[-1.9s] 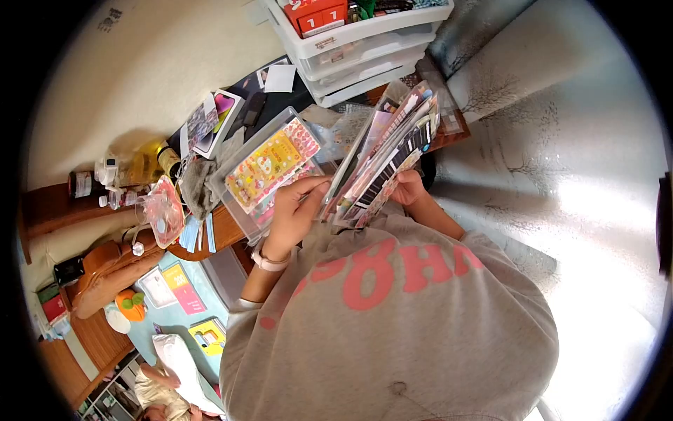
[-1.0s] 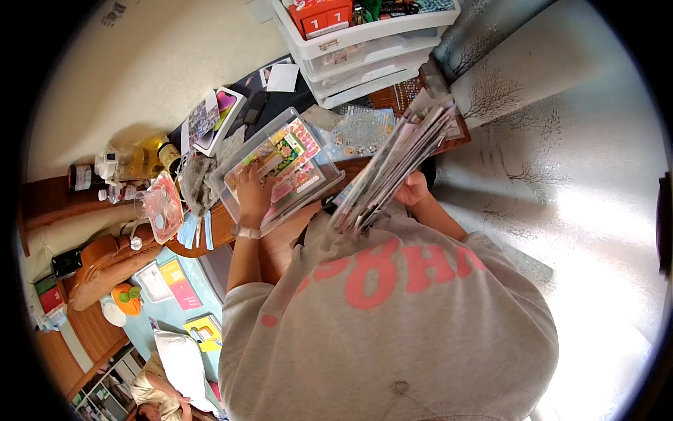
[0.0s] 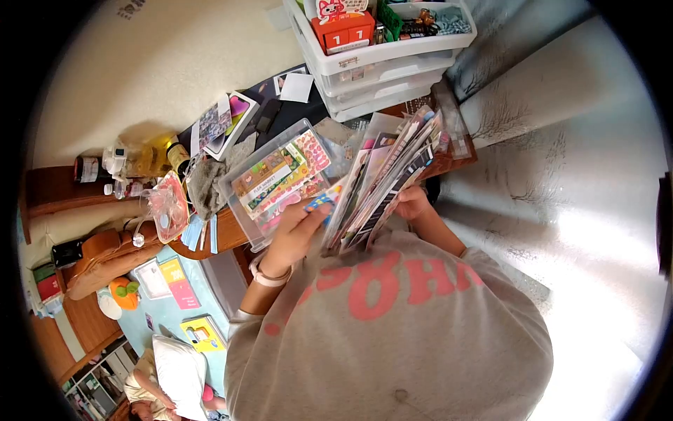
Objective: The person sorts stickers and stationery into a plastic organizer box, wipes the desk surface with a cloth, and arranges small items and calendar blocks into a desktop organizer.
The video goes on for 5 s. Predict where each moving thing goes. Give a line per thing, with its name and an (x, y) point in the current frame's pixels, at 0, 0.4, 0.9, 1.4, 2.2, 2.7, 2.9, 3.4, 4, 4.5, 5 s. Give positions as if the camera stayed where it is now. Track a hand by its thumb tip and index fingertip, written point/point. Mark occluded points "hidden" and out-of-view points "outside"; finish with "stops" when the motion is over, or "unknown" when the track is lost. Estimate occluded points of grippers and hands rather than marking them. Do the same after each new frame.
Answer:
thick stack of assorted sticker sheets: (383, 181) (391, 188) (386, 177) (397, 180) (390, 174) (395, 173) (394, 175) (384, 178) (384, 179) (378, 185) (368, 180)
multicolored confetti sticker sheet: (327, 197) (273, 172) (262, 178) (262, 178) (262, 178) hidden hidden hidden hidden hidden hidden
pink dot and purple floral sticker sheets: (357, 181) (369, 184) (342, 175) (282, 167) (308, 169) (287, 174) (282, 178) (270, 183) stops
bunch of black and lilac sticker packs: hidden hidden hidden hidden hidden hidden hidden (357, 147) (339, 164) (338, 177) (320, 168)
left hand: (325, 209)/(335, 208) (240, 195)/(230, 187) (297, 184)/(286, 171) (249, 175)/(258, 170) (311, 184)/(276, 149) (285, 188)/(276, 158) (296, 207)/(291, 167) (331, 202)/(338, 181) (333, 195)/(339, 197) (322, 184)/(336, 192) (323, 197)/(319, 173)

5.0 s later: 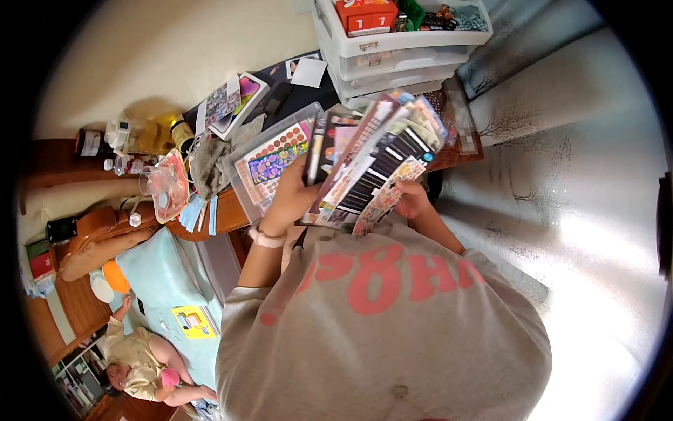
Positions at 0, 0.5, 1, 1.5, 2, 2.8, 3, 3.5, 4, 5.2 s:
thick stack of assorted sticker sheets: (376, 165) (378, 161) (378, 157) (384, 153) (384, 155) (382, 157) (386, 158) (382, 158) (382, 157) (408, 162)
bunch of black and lilac sticker packs: (329, 151) (298, 151) (302, 146) (299, 133) (298, 135) (320, 143) (322, 146) (323, 149) (316, 145) (292, 167)
left hand: (331, 179)/(328, 154) (289, 165)/(288, 138) (278, 138)/(290, 133) (283, 130)/(273, 109) (267, 128)/(273, 140) (326, 164)/(325, 146) (329, 167)/(332, 161) (335, 167)/(336, 155) (324, 163)/(328, 153) (286, 163)/(280, 138)
right hand: (401, 185)/(381, 165) (395, 180)/(377, 166) (392, 172)/(373, 157) (397, 171)/(379, 159) (398, 174)/(381, 163) (402, 179)/(382, 164) (402, 183)/(384, 165) (398, 182)/(378, 166) (399, 180)/(379, 163) (424, 181)/(406, 165)

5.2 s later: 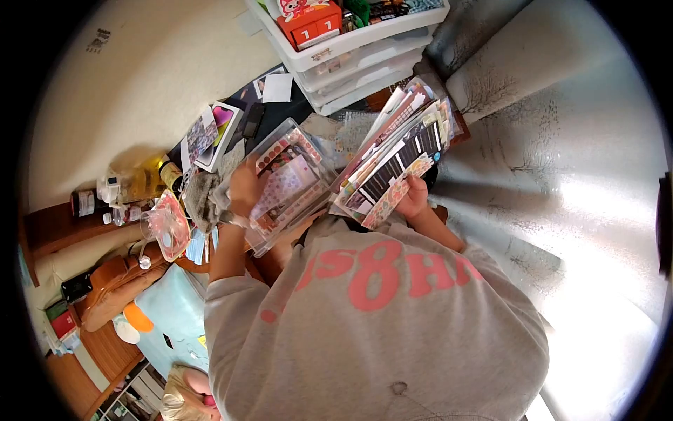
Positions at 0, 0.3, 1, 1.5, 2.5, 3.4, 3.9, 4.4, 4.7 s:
thick stack of assorted sticker sheets: (393, 158) (392, 158) (391, 157) (375, 161) (376, 160) (393, 156) stops
bunch of black and lilac sticker packs: (282, 184) (280, 181) (259, 184) (272, 193) stops
bunch of pink, orange and rainbow sticker packs: hidden hidden hidden hidden (295, 157) (351, 151) (347, 152) stops
left hand: (275, 182)/(264, 159) (296, 200)/(289, 168) (304, 183)/(304, 160) (319, 156)/(343, 158) (311, 168)/(309, 157) (347, 413)/(414, 401) outside (377, 420)/outside (390, 418)/outside
right hand: (413, 174)/(392, 161) (410, 174)/(391, 161) (408, 173)/(388, 160) (389, 183)/(374, 164) (392, 178)/(379, 159) (404, 174)/(392, 156) (405, 173)/(392, 154) (407, 172)/(392, 154) (411, 173)/(396, 154)

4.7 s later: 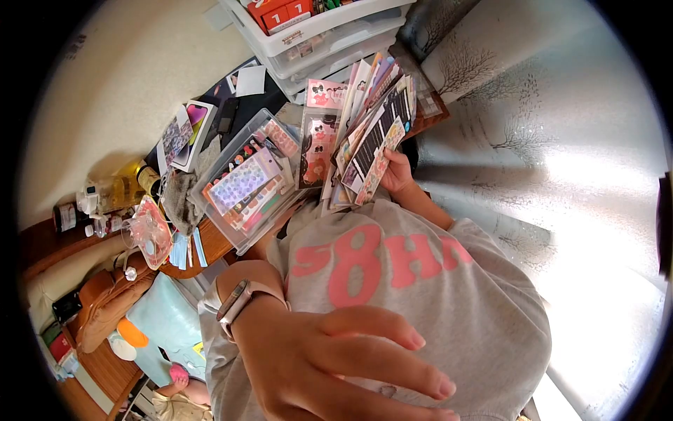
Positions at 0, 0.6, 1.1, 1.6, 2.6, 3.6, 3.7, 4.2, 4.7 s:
thick stack of assorted sticker sheets: (371, 135) (372, 136) (376, 130) (382, 130) (376, 138) (377, 138) (374, 141) (381, 145) (368, 139)
bunch of pink, orange and rainbow sticker packs: (321, 135) (320, 134) (327, 118) (299, 124) (323, 134) (284, 135) (290, 142) (254, 124) (298, 141)
left hand: (393, 414)/outside (378, 418)/(397, 417) (326, 167)/(323, 140) (288, 157)/(278, 122) (317, 153)/(322, 148) (259, 140)/(235, 105) (279, 146)/(291, 130) (234, 145)/(240, 137) (290, 153)/(308, 143)
right hand: (391, 152)/(373, 134) (389, 151)/(371, 134) (389, 153)/(372, 134) (397, 147)/(379, 131) (394, 158)/(373, 133) (392, 157)/(378, 134) (390, 160)/(374, 136) (397, 165)/(382, 141) (388, 157)/(373, 135)

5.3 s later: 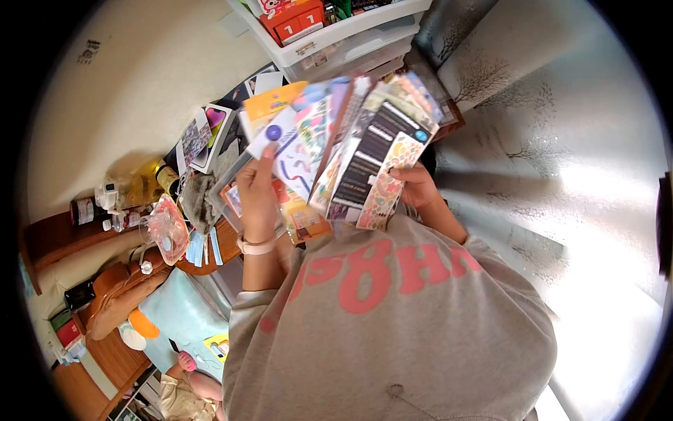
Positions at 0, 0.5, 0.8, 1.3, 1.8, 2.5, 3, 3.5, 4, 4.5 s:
thick stack of assorted sticker sheets: (376, 154) (381, 146) (370, 154) (369, 150) (378, 150) (409, 153) (428, 104) (402, 77) (399, 63) (387, 110)
bunch of pink, orange and rainbow sticker packs: (289, 158) (288, 140) (309, 147) (293, 155) (299, 146) (269, 187) (268, 174) stops
small pastel sticker packet: hidden hidden hidden hidden hidden hidden hidden hidden (341, 148) (282, 143)
left hand: (269, 153)/(280, 167) (264, 147)/(266, 131) (294, 148)/(257, 116) (314, 166)/(303, 143) (326, 170)/(308, 138) (261, 182)/(271, 138) (291, 190)/(286, 157) (298, 188)/(276, 141) (346, 166)/(352, 158) (287, 148)/(293, 141)
right hand: (398, 170)/(383, 148) (400, 163)/(389, 140) (391, 170)/(379, 146) (397, 162)/(384, 139) (398, 159)/(387, 138) (416, 161)/(401, 152) (442, 112)/(432, 97) (427, 95)/(410, 78) (425, 80)/(409, 67) (414, 128)/(404, 113)

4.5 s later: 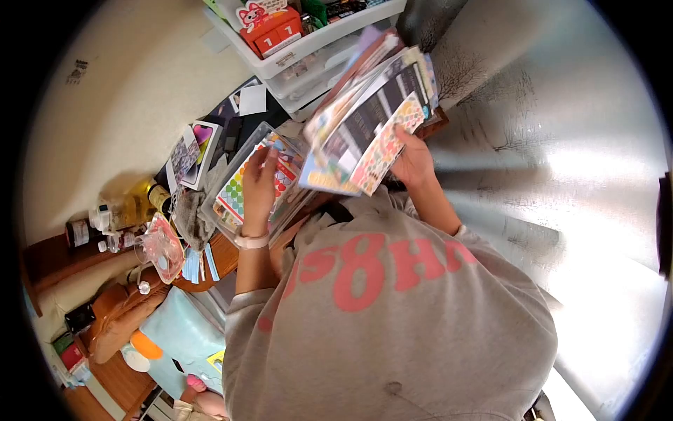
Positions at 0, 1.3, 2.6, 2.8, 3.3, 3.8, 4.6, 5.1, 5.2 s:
thick stack of assorted sticker sheets: (370, 114) (265, 187) (252, 185) stops
small beige paper square: (296, 131) (296, 131) (296, 131) (296, 131) (296, 131) (404, 135) hidden hidden hidden
left hand: (275, 158)/(280, 151) (250, 190)/(246, 157) (262, 227)/(243, 189) (258, 227)/(236, 190) (272, 223)/(255, 186) (264, 226)/(236, 191) (312, 221)/(292, 196) (359, 159)/(361, 133) (359, 164)/(365, 146)
right hand: (398, 129)/(387, 115) (294, 189)/(282, 174) (283, 192)/(267, 174) (277, 182)/(260, 174) (307, 141)/(304, 133) (414, 142)/(418, 151) (398, 178)/(393, 181) (403, 208)/(402, 208) (411, 191)/(406, 189)

